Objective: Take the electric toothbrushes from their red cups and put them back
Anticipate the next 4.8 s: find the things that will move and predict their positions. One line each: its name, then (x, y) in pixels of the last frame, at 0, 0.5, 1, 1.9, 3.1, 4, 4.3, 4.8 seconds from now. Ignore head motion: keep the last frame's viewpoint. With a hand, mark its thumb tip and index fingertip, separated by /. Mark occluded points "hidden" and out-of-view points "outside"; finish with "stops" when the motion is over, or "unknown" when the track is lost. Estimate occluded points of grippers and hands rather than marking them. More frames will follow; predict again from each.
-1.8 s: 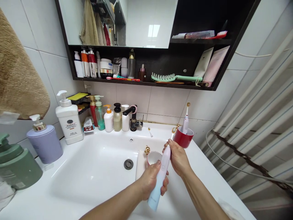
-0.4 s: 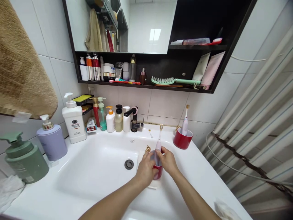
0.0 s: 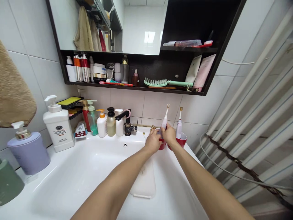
Hello Kitty electric toothbrush: (179, 130) (179, 130) (179, 130) (179, 130) (145, 149) (141, 182) (147, 189) (147, 186)
red cup with gold handle: (161, 143) (162, 139) (160, 136) stops
red cup with gold handle: (180, 141) (180, 141) (180, 141) (175, 148) (148, 178) (144, 165) stops
toothbrush head: (181, 112) (181, 112) (181, 112) (181, 112) (147, 125) (151, 139) (155, 141) (157, 142)
left hand: (162, 143)/(163, 141) (162, 138)/(163, 132) (166, 130)/(151, 109) (146, 145)/(152, 166) (155, 157)/(151, 153) (149, 173)/(148, 166) (143, 164)/(153, 176) (145, 167)/(152, 179)
right hand: (162, 127)/(162, 126) (162, 124)/(164, 121) (174, 131)/(188, 113) (170, 136)/(170, 143) (153, 185)/(154, 177) (148, 153)/(145, 150) (152, 150)/(150, 152) (153, 151)/(152, 153)

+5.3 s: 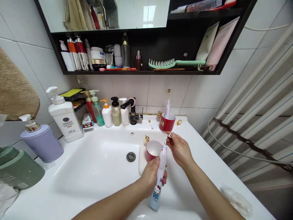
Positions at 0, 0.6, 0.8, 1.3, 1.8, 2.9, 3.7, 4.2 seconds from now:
Hello Kitty electric toothbrush: (159, 178) (152, 164) (151, 164) (155, 172) (158, 174) (156, 174) (154, 171) (155, 169)
toothbrush head: (175, 128) (149, 122) (146, 125) stops
toothbrush head: (151, 124) (151, 124) (148, 122) (165, 125) (171, 130) (167, 128) stops
left hand: (156, 154)/(165, 166) (147, 145)/(158, 153) (148, 146)/(158, 153) (153, 151)/(162, 162) (158, 154)/(166, 166) (156, 151)/(163, 163) (157, 151)/(161, 161) (157, 150)/(161, 160)
right hand: (170, 134)/(167, 134) (146, 127)/(146, 128) (148, 124)/(148, 125) (161, 129)/(161, 132) (168, 133)/(168, 138) (164, 135)/(165, 141) (163, 135)/(163, 142) (162, 135)/(162, 142)

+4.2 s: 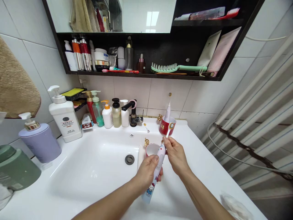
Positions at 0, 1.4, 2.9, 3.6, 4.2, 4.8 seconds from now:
pink and blue electric toothbrush: (168, 115) (168, 115) (161, 145) (142, 150) (146, 157) (153, 167)
Hello Kitty electric toothbrush: (155, 173) (195, 126) (185, 118) stops
red cup with gold handle: (167, 126) (167, 126) (159, 163) (154, 157) stops
red cup with gold handle: (152, 152) (191, 140) (185, 131) stops
toothbrush head: (170, 98) (170, 98) (167, 113) (141, 115) (148, 118) (162, 125)
toothbrush head: (169, 130) (202, 104) (188, 100) stops
left hand: (157, 153)/(161, 164) (194, 140)/(195, 139) (161, 160)/(156, 151) (135, 137)/(145, 145) (140, 140)/(150, 149) (150, 149)/(160, 162)
right hand: (163, 139)/(163, 146) (197, 121)/(193, 120) (163, 134)/(161, 128) (150, 127)/(147, 128) (145, 121)/(143, 123) (160, 133)/(156, 131)

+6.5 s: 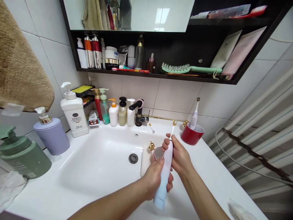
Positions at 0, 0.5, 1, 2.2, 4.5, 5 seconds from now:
pink and blue electric toothbrush: (164, 174) (164, 177) outside outside outside outside
toothbrush head: (174, 128) (175, 128) (188, 145) (165, 157) (166, 153) (165, 152)
left hand: (159, 153)/(170, 169) (160, 155)/(170, 169) (165, 189)/(176, 204) outside (151, 213)/outside (148, 210)/(162, 218)
right hand: (173, 136)/(169, 136) (174, 137)/(169, 136) (186, 164)/(178, 162) (230, 211)/(223, 199) unknown

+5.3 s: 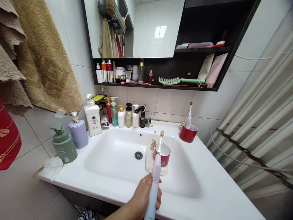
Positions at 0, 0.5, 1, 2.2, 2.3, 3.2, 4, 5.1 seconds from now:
pink and blue electric toothbrush: (154, 186) (152, 190) (155, 191) (160, 185) (162, 181) (160, 153) (163, 159) (164, 160)
toothbrush head: (161, 139) (159, 139) (164, 141) (174, 139) (178, 136) (157, 128) stops
toothbrush head: (153, 128) (153, 128) (153, 128) (153, 128) (153, 128) (153, 128) (178, 132) (173, 129)
left hand: (150, 172)/(158, 182) (153, 175)/(160, 184) (152, 176)/(161, 186) (156, 168)/(166, 183) (158, 162)/(167, 177) (152, 143)/(164, 153) (158, 147)/(169, 159) (161, 148)/(170, 160)

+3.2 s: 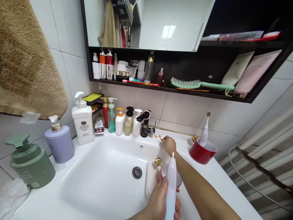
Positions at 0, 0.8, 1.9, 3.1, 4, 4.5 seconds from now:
pink and blue electric toothbrush: (171, 191) (178, 207) (178, 207) (181, 163) (186, 130) (210, 136)
red cup with gold handle: (169, 175) (169, 175) (169, 175) (177, 183) (183, 144) (214, 165)
toothbrush head: (157, 140) (198, 159) (194, 157) (185, 137) (191, 113) (205, 116)
left hand: (159, 172)/(177, 189) (169, 182)/(185, 205) (174, 185)/(186, 203) (185, 181)/(180, 176) (187, 146)/(185, 137) (217, 142)/(193, 114)
right hand: (161, 140)/(161, 140) (193, 162)/(191, 162) (190, 165)/(186, 172) (181, 157)/(177, 152) (185, 130)/(184, 127) (222, 141)/(232, 120)

